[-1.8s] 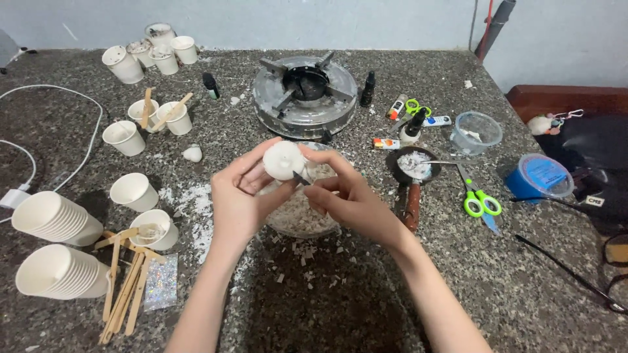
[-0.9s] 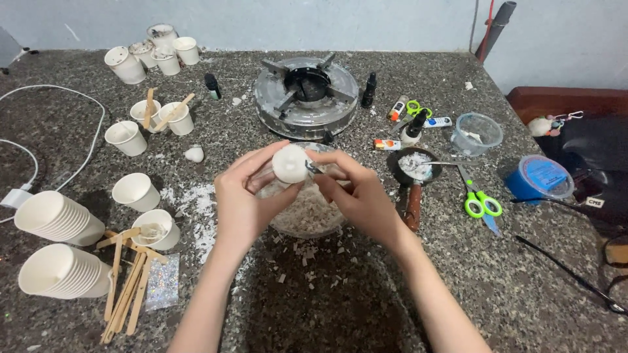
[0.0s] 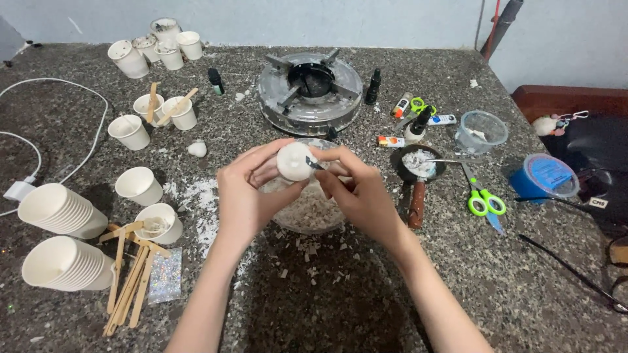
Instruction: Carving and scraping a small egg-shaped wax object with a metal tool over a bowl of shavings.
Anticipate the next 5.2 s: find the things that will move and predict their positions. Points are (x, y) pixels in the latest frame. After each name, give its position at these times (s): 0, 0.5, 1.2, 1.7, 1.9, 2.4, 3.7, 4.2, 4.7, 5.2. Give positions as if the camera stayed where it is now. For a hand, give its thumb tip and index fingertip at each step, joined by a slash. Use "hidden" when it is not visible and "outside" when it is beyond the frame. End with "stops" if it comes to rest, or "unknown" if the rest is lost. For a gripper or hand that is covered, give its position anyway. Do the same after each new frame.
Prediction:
small white wax piece: (295, 162) (268, 145) (270, 156) (270, 159) (277, 161) (282, 164) (286, 164) (275, 161) (281, 164) (273, 161)
small metal carving blade: (316, 165) (322, 154) (294, 172) (295, 175) (302, 167) (306, 163) (309, 160) (295, 174) (312, 161) (293, 177)
left hand: (303, 184)/(289, 141) (273, 152)/(263, 122) (266, 158)/(264, 141) (261, 162)/(261, 143) (270, 162)/(273, 145) (274, 164)/(278, 148) (275, 164)/(279, 152) (267, 167)/(263, 151) (272, 164)/(272, 150) (268, 164)/(261, 151)
right hand: (316, 172)/(306, 156) (334, 161)/(315, 156) (304, 178)/(293, 165) (302, 181)/(299, 178) (310, 173)/(307, 173) (313, 167)/(310, 170) (315, 168)/(313, 175) (302, 175)/(297, 173) (316, 165)/(311, 164) (299, 178)/(294, 175)

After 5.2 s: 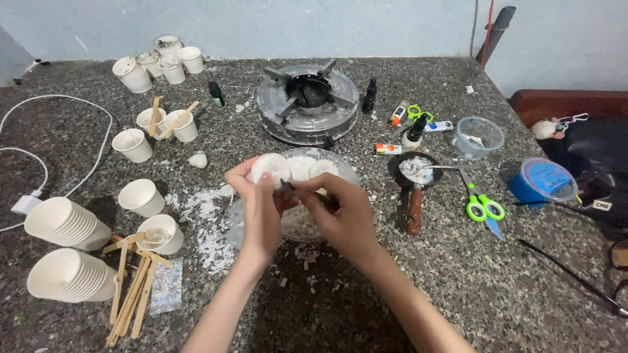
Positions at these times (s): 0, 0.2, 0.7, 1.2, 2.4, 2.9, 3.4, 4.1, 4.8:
small white wax piece: (271, 171) (275, 172) (282, 175) (269, 170) (277, 159) (271, 166) (276, 158) (273, 167) (269, 166)
small metal carving blade: (289, 186) (295, 182) (309, 169) (291, 184) (308, 168) (285, 186) (304, 172) (298, 176) (292, 184)
left hand: (266, 174)/(259, 161) (266, 175)/(263, 162) (272, 178)/(271, 162) (265, 171)/(254, 159) (272, 161)/(274, 137) (256, 161)/(264, 147) (268, 165)/(271, 140) (265, 171)/(267, 149) (262, 172)/(258, 151)
right hand: (295, 187)/(290, 184) (302, 182)/(296, 180) (312, 172)/(310, 173) (303, 187)/(296, 188) (314, 172)/(308, 169) (295, 188)/(289, 183) (311, 176)/(306, 175) (305, 182)/(301, 179) (301, 188)/(298, 187)

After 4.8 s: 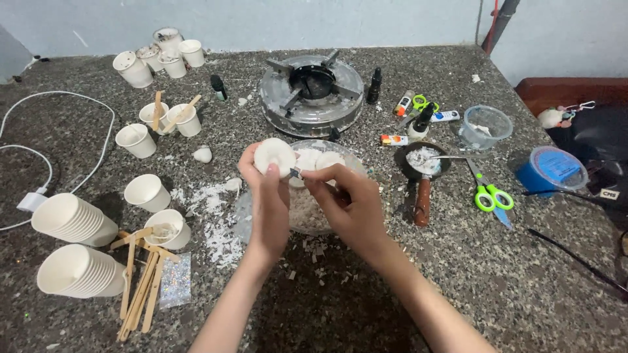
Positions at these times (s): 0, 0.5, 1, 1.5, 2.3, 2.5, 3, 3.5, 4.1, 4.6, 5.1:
small white wax piece: (275, 158) (277, 160) (276, 159) (278, 160) (280, 161) (282, 162) (291, 169) (277, 163) (282, 164) (283, 165) (287, 167)
small metal carving blade: (299, 176) (298, 178) (298, 177) (300, 176) (302, 174) (302, 176) (317, 163) (297, 180) (303, 175) (316, 165) (308, 172)
left hand: (268, 164)/(263, 144) (271, 165)/(264, 146) (271, 167)/(266, 148) (272, 168)/(266, 149) (274, 162)/(272, 145) (278, 165)/(279, 147) (282, 169)/(292, 154) (267, 166)/(262, 149) (275, 165)/(270, 151) (276, 167)/(273, 152) (281, 164)/(281, 152)
right hand: (308, 180)/(305, 179) (305, 182)/(301, 180) (304, 182)/(301, 179) (306, 180)/(303, 178) (308, 177)/(306, 175) (309, 178)/(306, 175) (323, 165)/(317, 161) (303, 183)/(301, 181) (308, 178)/(307, 174) (319, 170)/(317, 170) (313, 177)/(313, 174)

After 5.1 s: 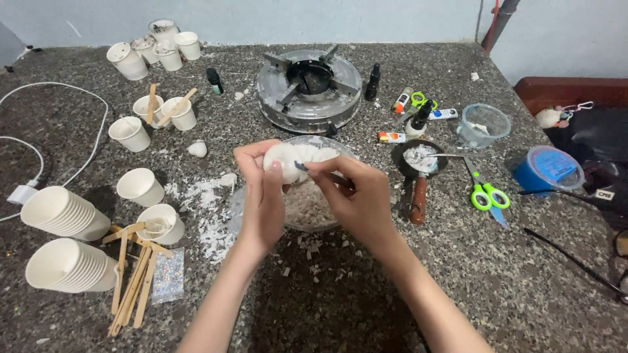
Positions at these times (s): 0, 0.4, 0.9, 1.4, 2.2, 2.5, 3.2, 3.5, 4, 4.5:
small metal carving blade: (304, 168) (298, 174) (305, 168) (317, 156) (300, 170) (301, 167) (311, 161) (312, 161) (323, 153) (305, 172)
left hand: (277, 159)/(278, 147) (279, 159)/(275, 149) (278, 161)/(275, 153) (276, 147)/(287, 143) (269, 151)/(289, 145) (274, 152)/(292, 151) (278, 152)/(289, 149) (286, 152)/(279, 145) (300, 163)/(279, 141) (287, 157)/(280, 145)
right hand: (309, 173)/(310, 170) (303, 180)/(303, 177) (312, 170)/(312, 168) (319, 159)/(319, 159) (309, 171)/(305, 169) (309, 170)/(306, 168) (314, 167)/(310, 160) (313, 166)/(310, 161) (327, 156)/(323, 150) (314, 172)/(306, 161)

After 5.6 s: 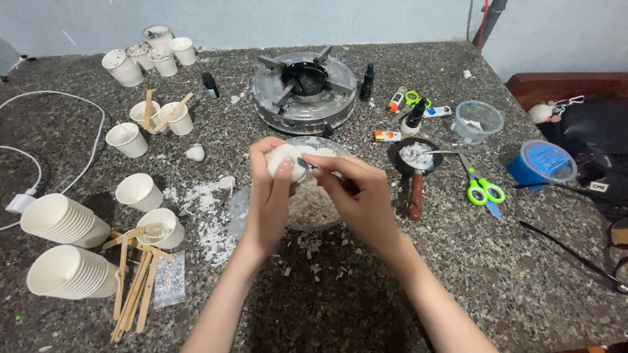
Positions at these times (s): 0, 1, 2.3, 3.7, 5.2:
right hand: (314, 170)/(306, 158) (310, 179)/(303, 161) (314, 174)/(308, 163) (311, 182)/(303, 163) (311, 180)/(301, 162)

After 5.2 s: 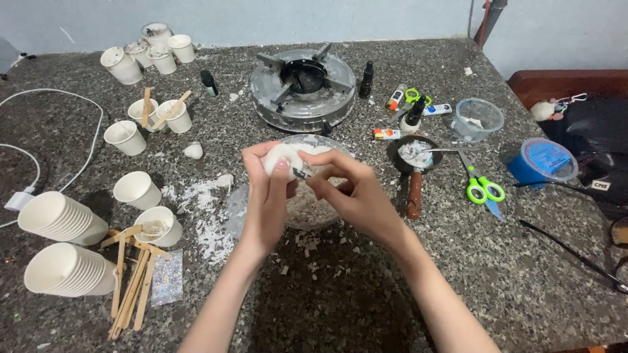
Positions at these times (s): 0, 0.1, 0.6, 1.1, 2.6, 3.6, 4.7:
small white wax piece: (283, 162) (284, 162) (287, 164) (275, 149) (280, 156) (278, 158) (263, 152)
small metal carving blade: (302, 175) (304, 172) (311, 162) (295, 168) (293, 176) (315, 161) (316, 153)
left hand: (278, 160)/(283, 150) (279, 160)/(283, 151) (282, 158)/(287, 148) (262, 150)/(274, 125) (262, 158)/(280, 135) (268, 150)/(291, 140) (240, 143)/(279, 140)
right hand: (308, 179)/(298, 160) (307, 173)/(298, 157) (313, 165)/(305, 158) (306, 173)/(298, 171) (301, 182)/(296, 179) (321, 159)/(315, 161) (320, 159)/(312, 147)

